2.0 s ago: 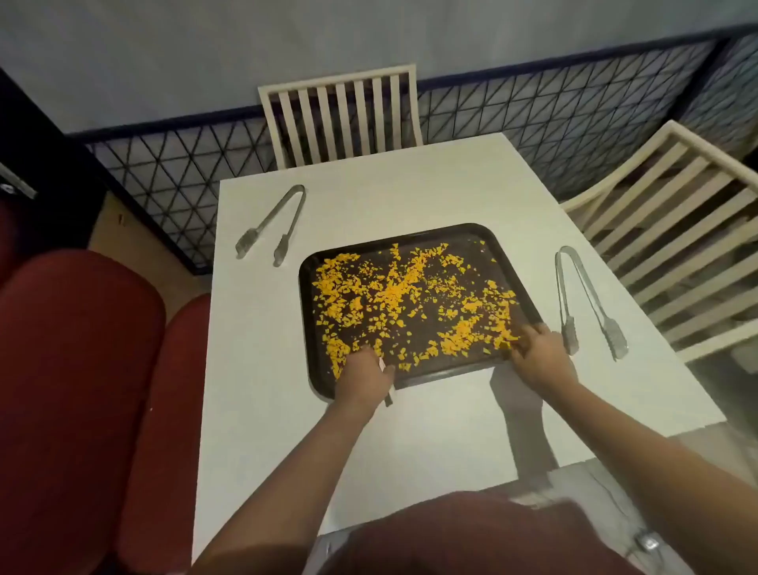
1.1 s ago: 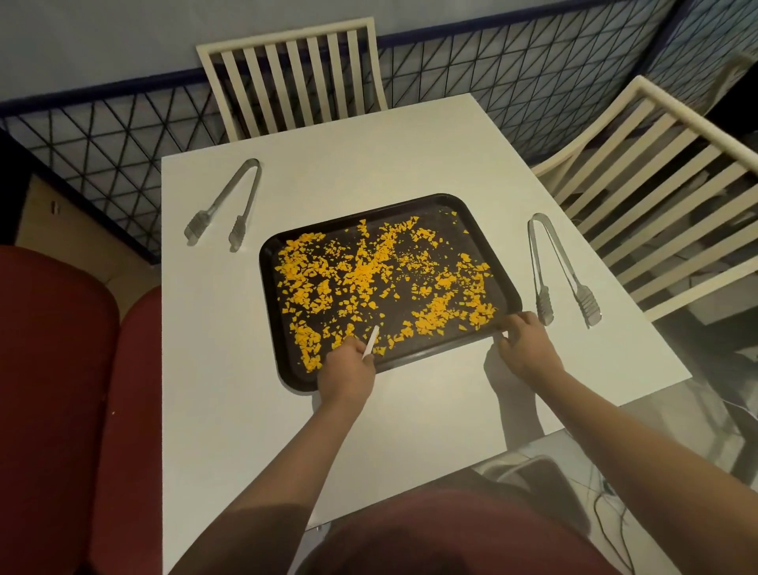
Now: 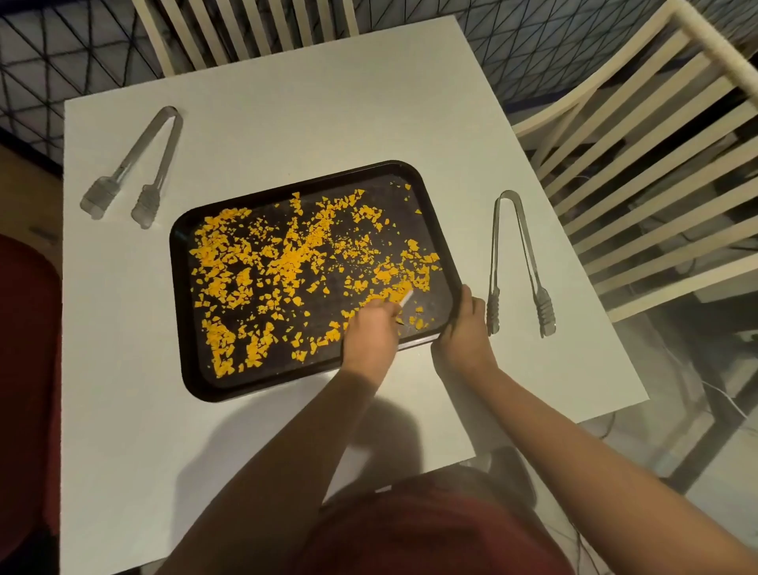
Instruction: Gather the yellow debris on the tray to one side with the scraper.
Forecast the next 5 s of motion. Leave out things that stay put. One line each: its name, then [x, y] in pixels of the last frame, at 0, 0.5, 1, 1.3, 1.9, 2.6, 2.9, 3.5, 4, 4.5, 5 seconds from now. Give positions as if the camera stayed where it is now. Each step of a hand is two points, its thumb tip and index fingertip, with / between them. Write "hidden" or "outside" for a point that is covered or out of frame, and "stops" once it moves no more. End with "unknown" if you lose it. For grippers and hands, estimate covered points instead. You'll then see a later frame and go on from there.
small white scraper: [404, 300] [419, 301] [371, 321] [426, 311] [397, 311] [352, 331] [374, 343] [344, 332] [355, 273] [330, 307] [356, 301]
left hand: [388, 315]/[396, 307] [396, 297]/[410, 290] [353, 311]/[375, 301] [410, 321]/[418, 308] [385, 323]/[391, 312] [337, 333]/[345, 325] [351, 342]/[363, 337] [322, 336]/[329, 325] [331, 269]/[349, 260] [306, 311]/[324, 296] [347, 320]/[348, 314]

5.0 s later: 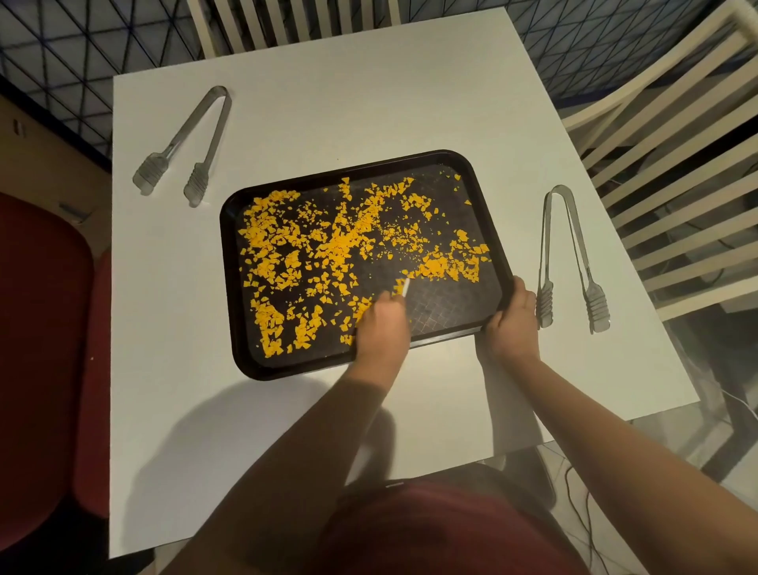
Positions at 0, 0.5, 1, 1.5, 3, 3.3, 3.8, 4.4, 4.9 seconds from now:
small white scraper: [405, 288] [417, 292] [377, 291] [365, 323] [343, 252] [359, 258] [345, 291] [350, 304] [394, 310]
left hand: [396, 307]/[395, 301] [402, 306]/[405, 297] [363, 302]/[365, 293] [348, 331]/[351, 325] [322, 252]/[335, 242] [338, 257]/[351, 245] [313, 290]/[333, 278] [329, 290]/[347, 284] [376, 320]/[382, 314]
right hand: [505, 313]/[516, 275] [505, 313]/[516, 276] [504, 313]/[515, 275] [505, 312]/[515, 275] [482, 314]/[522, 298] stops

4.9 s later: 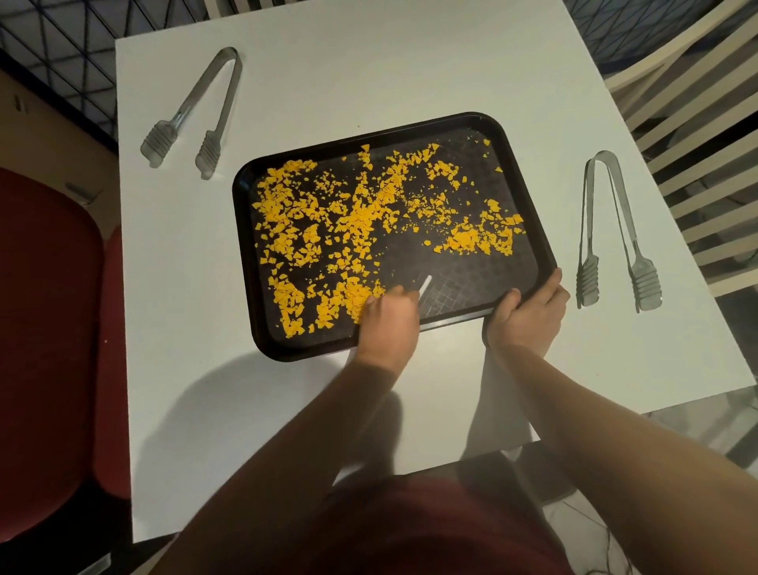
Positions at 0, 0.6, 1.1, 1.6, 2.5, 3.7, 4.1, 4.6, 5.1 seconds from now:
small white scraper: [423, 287] [415, 302] [403, 306] [367, 295] [352, 247] [372, 241] [371, 227] [368, 232] [362, 261]
left hand: [404, 298]/[409, 292] [392, 306]/[400, 296] [386, 315]/[393, 303] [353, 300]/[356, 290] [338, 238]/[343, 232] [357, 233]/[360, 224] [355, 222]/[358, 213] [355, 231]/[358, 223] [344, 254]/[350, 244]

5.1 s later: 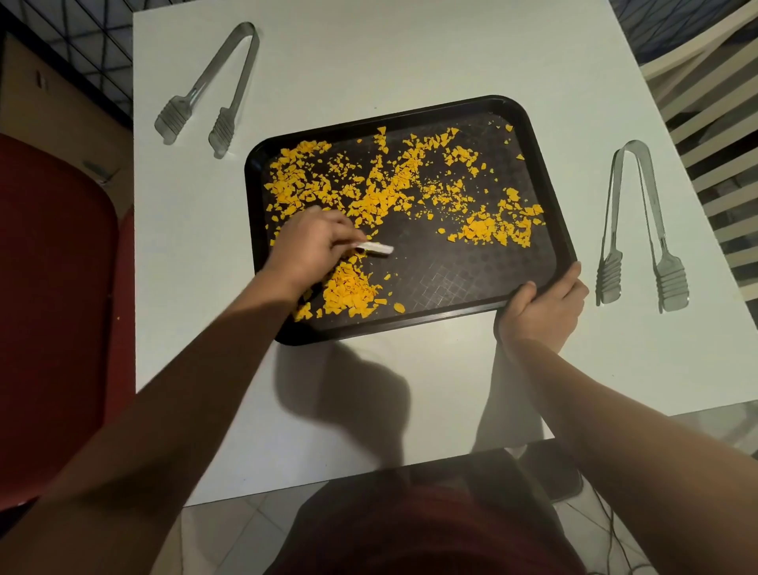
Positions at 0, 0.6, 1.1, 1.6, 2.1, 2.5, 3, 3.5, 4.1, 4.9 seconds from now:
small white scraper: [374, 247] [391, 268] [399, 270] [398, 294] [383, 284] [401, 296] [351, 254] [363, 243] [404, 263] [392, 287]
left hand: [356, 239]/[363, 229] [383, 281]/[382, 270] [394, 287]/[393, 276] [387, 305]/[389, 294] [366, 299]/[367, 289] [378, 287]/[389, 282] [328, 250]/[336, 240] [338, 244]/[349, 237] [379, 253]/[395, 242] [364, 278]/[382, 267]

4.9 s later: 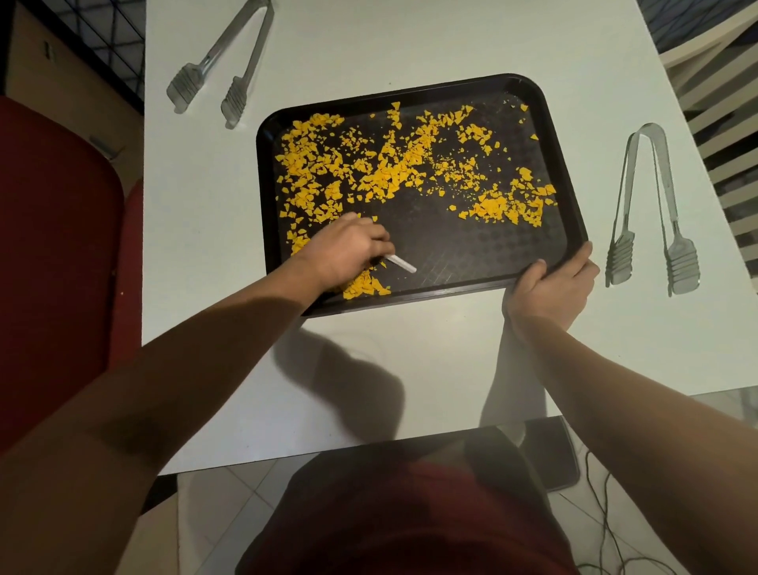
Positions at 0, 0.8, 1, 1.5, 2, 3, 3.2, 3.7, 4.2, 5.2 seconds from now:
small white scraper: [400, 262] [395, 243] [387, 277] [356, 223] [361, 209] [386, 259] [358, 260] [393, 265] [396, 275] [400, 290]
left hand: [373, 251]/[391, 242] [375, 235]/[392, 227] [368, 255]/[386, 247] [333, 215]/[346, 206] [338, 209]/[348, 198] [371, 273]/[372, 268] [356, 273]/[356, 272] [382, 274]/[381, 275] [382, 286]/[380, 286] [383, 300]/[390, 306]

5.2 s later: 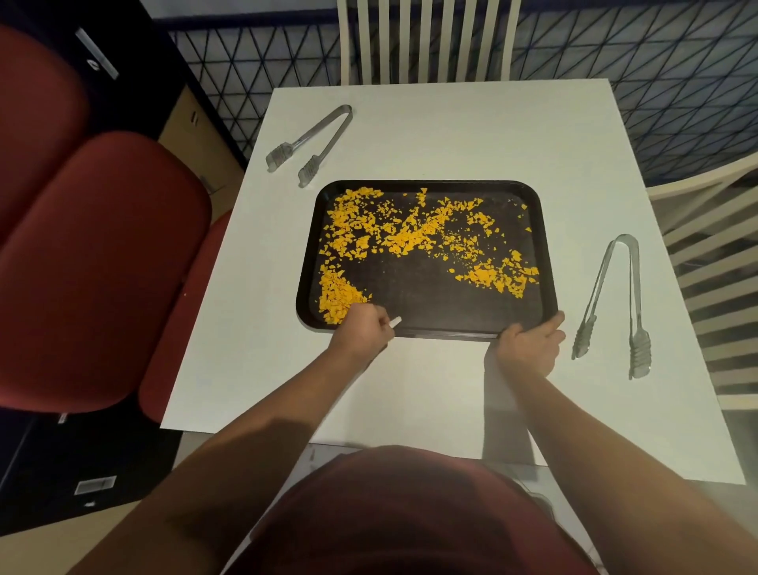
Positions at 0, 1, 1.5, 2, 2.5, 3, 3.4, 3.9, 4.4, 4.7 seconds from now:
small white scraper: [393, 322] [359, 338] [388, 317] [387, 321] [387, 313] [387, 306] [386, 300] [333, 243] [395, 242] [433, 240]
left hand: [378, 328]/[383, 333] [361, 322]/[356, 331] [380, 318]/[373, 324] [379, 316]/[367, 314] [362, 314]/[352, 313] [352, 294]/[347, 300] [372, 305]/[374, 301] [322, 246]/[326, 247] [392, 251]/[395, 243] [425, 255]/[426, 248]
right hand: [523, 328]/[565, 316] [520, 324]/[563, 315] [519, 326]/[564, 314] [519, 326]/[563, 314] [518, 326]/[560, 314] [518, 326]/[560, 315] [518, 327]/[562, 314] [521, 328]/[562, 315] [545, 314]/[564, 305] [546, 288]/[556, 276]

